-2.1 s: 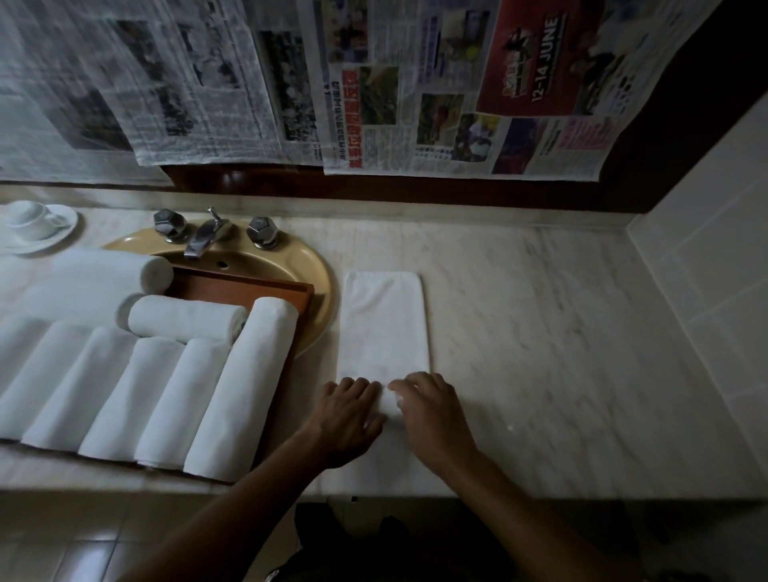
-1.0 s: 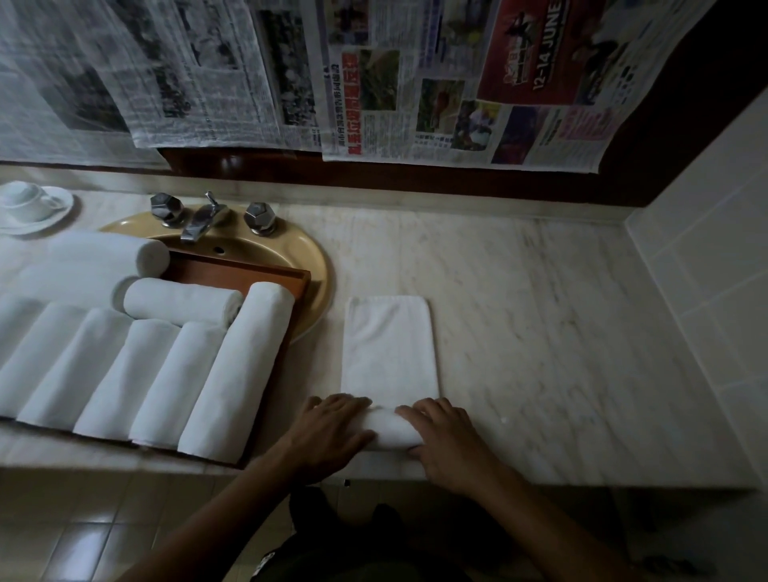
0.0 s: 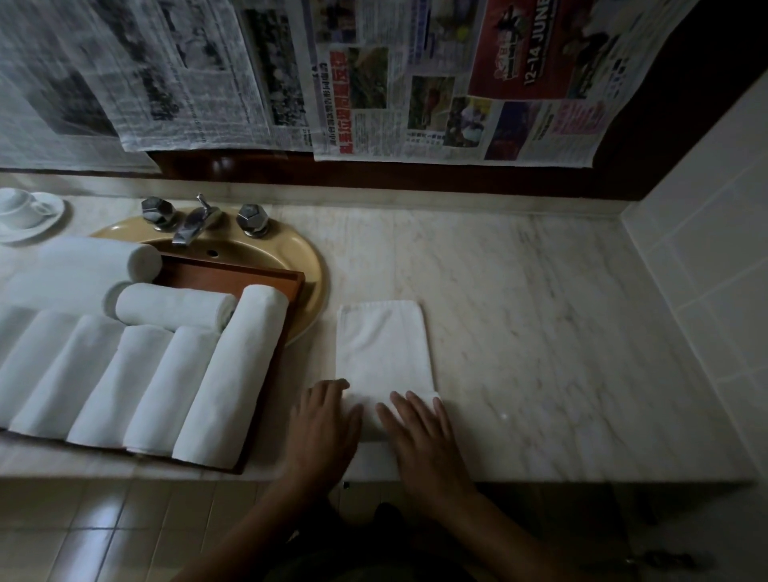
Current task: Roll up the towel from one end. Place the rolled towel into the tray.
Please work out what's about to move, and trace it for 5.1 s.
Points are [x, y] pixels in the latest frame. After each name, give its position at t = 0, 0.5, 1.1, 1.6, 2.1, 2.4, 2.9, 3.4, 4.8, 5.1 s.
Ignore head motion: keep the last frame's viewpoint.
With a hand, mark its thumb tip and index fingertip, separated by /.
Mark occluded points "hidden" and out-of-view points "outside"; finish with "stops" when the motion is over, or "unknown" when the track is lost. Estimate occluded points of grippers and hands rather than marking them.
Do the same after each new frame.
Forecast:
white hand towel: [384, 373] [381, 362] [382, 401] [382, 391] [384, 399] [380, 397] [373, 381] [350, 402] [197, 274] [186, 271]
left hand: [359, 408]/[351, 389] [371, 416]/[371, 367] [365, 433]/[357, 415] [363, 407]/[345, 393] [372, 438]/[363, 393] [379, 417]/[370, 391] [348, 373]/[334, 377] [346, 377]/[334, 363] [68, 349]/[77, 334] [67, 353]/[80, 328]
right hand: [401, 452]/[385, 408] [388, 418]/[383, 369] [390, 432]/[398, 413] [398, 448]/[382, 408] [391, 424]/[379, 383] [396, 443]/[385, 392] [399, 410]/[373, 352] [343, 444]/[360, 351] [185, 258]/[203, 267] [180, 274]/[175, 251]

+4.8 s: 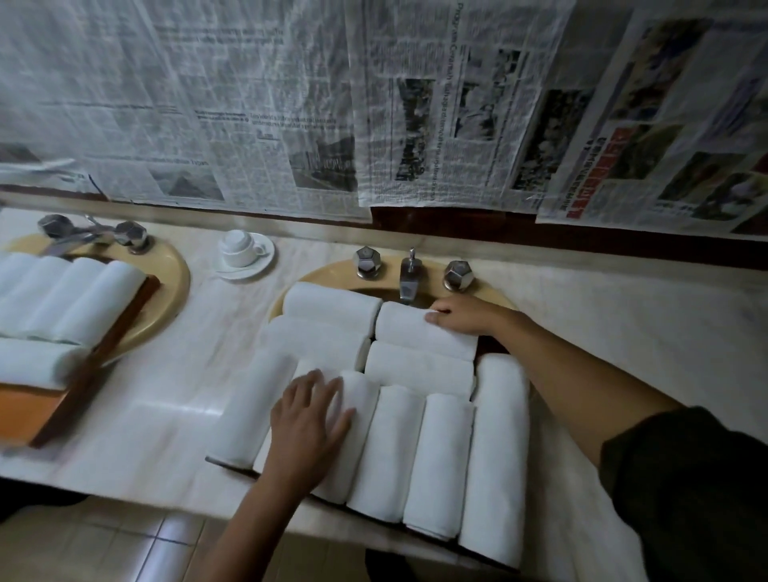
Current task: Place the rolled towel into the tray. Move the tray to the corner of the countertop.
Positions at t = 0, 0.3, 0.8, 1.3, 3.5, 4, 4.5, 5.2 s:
white hand towel: [426, 331] [421, 329] [421, 328] [426, 332] hidden hidden outside outside
brown tray of rolled towels: [382, 406] [382, 406] [382, 406] [382, 406] hidden hidden outside outside
left hand: [348, 409]/[336, 388] [349, 413]/[342, 383] [344, 409]/[333, 382] [223, 388]/[212, 388] unknown
right hand: [425, 317]/[432, 325] [424, 333]/[413, 308] [435, 333]/[431, 306] [525, 458]/[526, 455] unknown

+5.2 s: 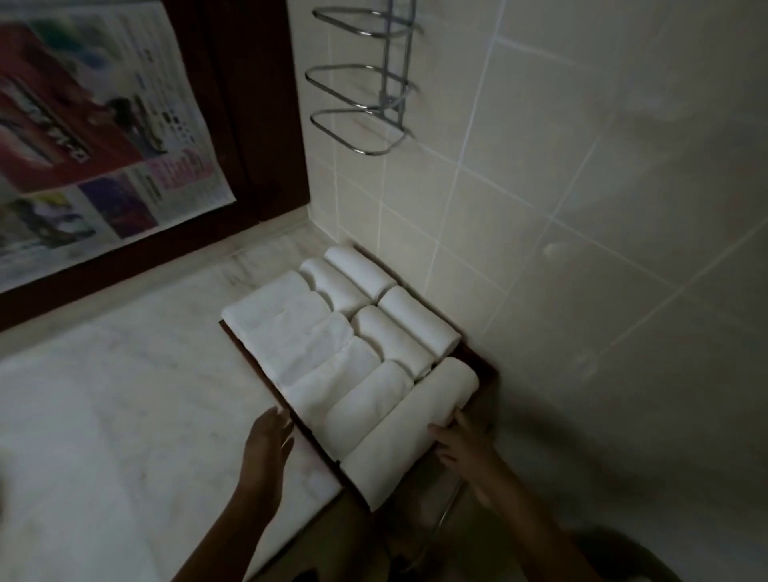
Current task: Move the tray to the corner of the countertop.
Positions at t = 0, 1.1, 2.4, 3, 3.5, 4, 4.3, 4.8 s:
white hand towel: [419, 320] [369, 271] stops
brown tray of rolled towels: [354, 362] [310, 315] stops
left hand: [279, 419]/[285, 414] [337, 434]/[326, 377] [268, 340]/[263, 321] [235, 288]/[221, 272] [215, 273]/[206, 250] [249, 248]/[236, 225] [307, 256]/[301, 240] [329, 251]/[327, 233]
right hand: [424, 426]/[443, 405] [384, 378]/[365, 341] [305, 310]/[291, 305] [271, 258]/[263, 251] [258, 252]/[245, 240] [320, 278]/[323, 257] [333, 301]/[334, 276] [370, 294]/[374, 268]

